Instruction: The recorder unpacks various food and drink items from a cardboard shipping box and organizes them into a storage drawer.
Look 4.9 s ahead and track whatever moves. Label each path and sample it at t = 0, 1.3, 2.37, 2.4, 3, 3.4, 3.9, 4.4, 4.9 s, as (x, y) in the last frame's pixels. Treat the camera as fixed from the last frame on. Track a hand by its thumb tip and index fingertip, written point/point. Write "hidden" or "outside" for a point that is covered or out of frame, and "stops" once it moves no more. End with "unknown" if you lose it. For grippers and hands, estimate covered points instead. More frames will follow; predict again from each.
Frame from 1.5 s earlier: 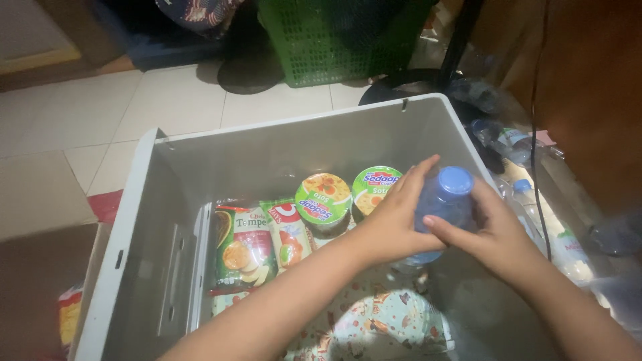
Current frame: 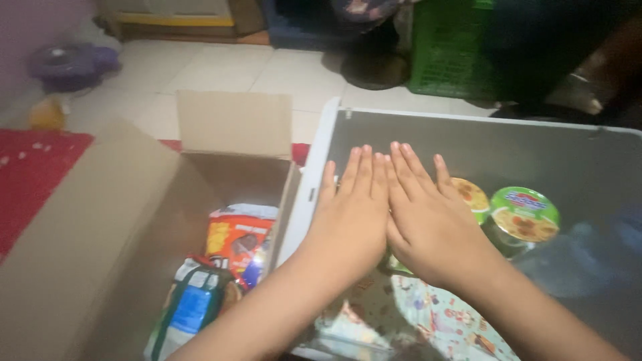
green and blue Qtela Tempe chip bag: (193, 309) (206, 281) (199, 203) (198, 202) (168, 229) (158, 157) (187, 198) (269, 202) (370, 206)
left hand: (374, 207)/(376, 155) (212, 252)/(210, 247) (226, 246)/(196, 184) (221, 242)/(196, 184) (168, 229)/(185, 198) (51, 163)/(135, 166) (168, 172)/(186, 165) (259, 159)/(276, 161) (361, 163)/(358, 165)
right hand: (386, 213)/(388, 156) (211, 253)/(232, 246) (237, 172)/(243, 176) (234, 170)/(240, 175) (218, 210)/(215, 182) (229, 140)/(239, 144) (257, 170)/(271, 187) (311, 161)/(315, 180) (394, 169)/(391, 182)

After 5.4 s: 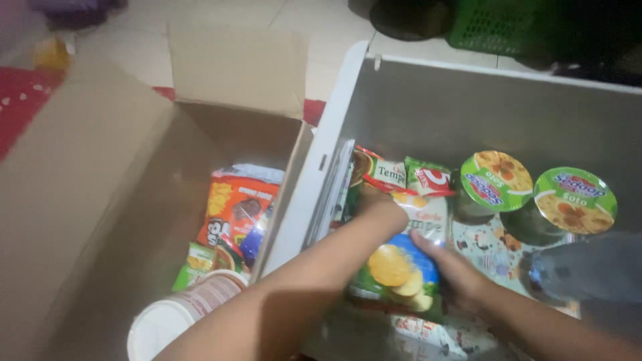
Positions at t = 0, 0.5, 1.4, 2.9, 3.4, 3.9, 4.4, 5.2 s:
green and blue Qtela Tempe chip bag: (399, 256) (367, 248) (367, 251) (360, 228) (358, 231) (355, 237) (364, 213) (367, 232)
left hand: (417, 214)/(368, 184) (392, 234)/(354, 206) (365, 231)/(338, 198) (343, 205)/(356, 216) (325, 232)/(346, 229) (372, 224)/(343, 232) (367, 250)/(344, 216) (363, 228)/(355, 213)
right hand: (415, 234)/(403, 238) (375, 241)/(362, 257) (373, 239)/(372, 248) (376, 259)/(365, 218) (374, 258)/(365, 216) (369, 264)/(364, 219) (366, 256)/(370, 213) (371, 249)/(373, 210)

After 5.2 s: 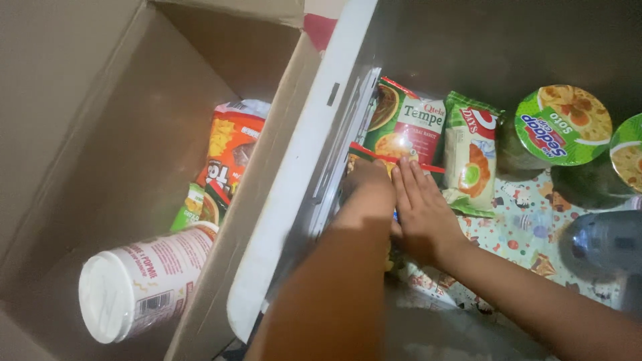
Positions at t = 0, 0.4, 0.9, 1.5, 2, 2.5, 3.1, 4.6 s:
green and blue Qtela Tempe chip bag: (389, 196) (365, 241) stops
Mi goreng instant noodle cup: (145, 283) (145, 283) (145, 283) (145, 283) (145, 283) (145, 283) (145, 283) (163, 227)
open cardboard shipping box: (160, 186) (160, 186) (160, 186) (182, 187) (202, 186) (203, 186) (201, 164) (157, 164)
left hand: (383, 189)/(374, 170) (412, 188)/(396, 152) (301, 172)/(306, 102) (243, 239)/(246, 231) (266, 180)/(282, 207) (254, 173)/(280, 208) (260, 144)/(285, 180) (152, 124)/(164, 144)
right hand: (391, 216)/(399, 167) (395, 211)/(404, 158) (322, 173)/(336, 74) (189, 210)/(203, 190) (262, 131)/(269, 99) (305, 46)/outside (309, 21)/(315, 3) (212, 252)/(177, 210)

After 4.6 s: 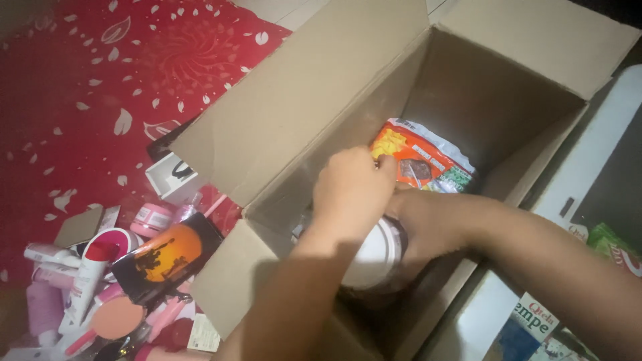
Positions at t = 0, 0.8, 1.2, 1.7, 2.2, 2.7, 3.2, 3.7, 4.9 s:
Mi goreng instant noodle cup: (373, 249) (410, 176) (421, 179) (405, 146) outside hidden outside outside outside
left hand: (387, 157)/(370, 172) (356, 118)/(392, 139) (368, 134)/(386, 128) (346, 126)/(387, 129) (482, 119)/(496, 140) outside outside outside outside
right hand: (404, 287)/(358, 232) (455, 129)/(420, 151) (446, 104)/(403, 138) (422, 133)/(406, 95) (596, 119)/(495, 118) outside outside outside outside

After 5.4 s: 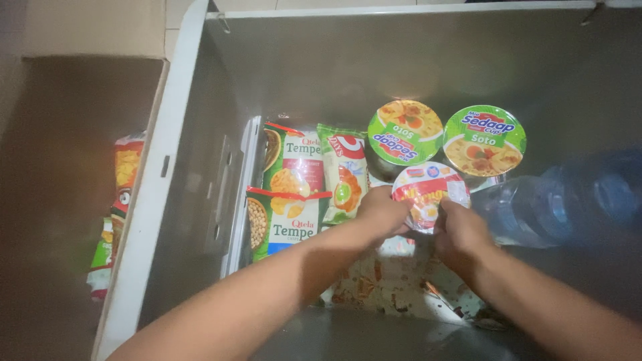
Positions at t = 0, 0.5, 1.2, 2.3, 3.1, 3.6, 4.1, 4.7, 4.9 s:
Mi goreng instant noodle cup: (429, 201) (436, 193) (433, 191) (433, 183) (488, 174) stops
green and red Qtela Tempe chip bag: (75, 328) (75, 328) (75, 328) (75, 328) (75, 328) (75, 328) (75, 328) (135, 284) (131, 289)
left hand: (413, 199)/(412, 202) (418, 194)/(415, 194) (421, 249)/(427, 204) (413, 229)/(423, 193) (294, 214)/(279, 145) (137, 232)/(99, 163) (77, 224)/(72, 187) (143, 243)/(154, 232) (143, 240)/(152, 228)
right hand: (446, 202)/(440, 207) (441, 211)/(433, 213) (431, 236)/(432, 191) (421, 252)/(430, 187) (300, 235)/(299, 145) (141, 255)/(112, 164) (69, 235)/(67, 186) (123, 257)/(125, 229) (115, 259)/(110, 232)

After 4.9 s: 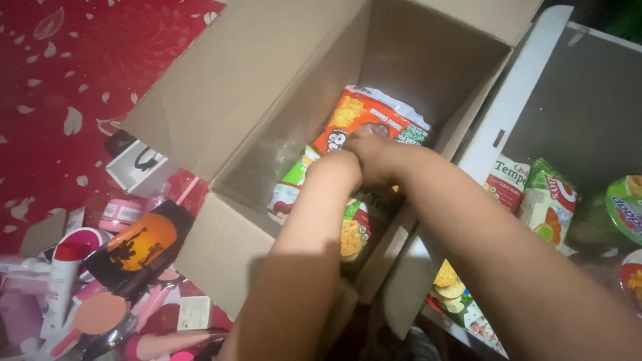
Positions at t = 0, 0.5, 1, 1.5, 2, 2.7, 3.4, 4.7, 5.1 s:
green and red Qtela Tempe chip bag: (356, 223) (362, 222) (362, 214) (362, 213) (360, 163) (378, 83) (355, 92) (387, 67) (378, 81)
left hand: (348, 182)/(349, 175) (352, 178)/(352, 170) (352, 180)/(350, 172) (355, 179)/(353, 172) (354, 115)/(327, 112) (331, 71)/(282, 55) (342, 76)/(305, 60) (378, 61)/(318, 69) (379, 68)/(338, 75)
right hand: (348, 189)/(339, 163) (348, 177)/(339, 153) (361, 172)/(345, 154) (353, 177)/(352, 160) (382, 118)/(384, 108) (449, 62)/(447, 51) (388, 77)/(390, 63) (419, 26)/(398, 32) (401, 75)/(383, 73)

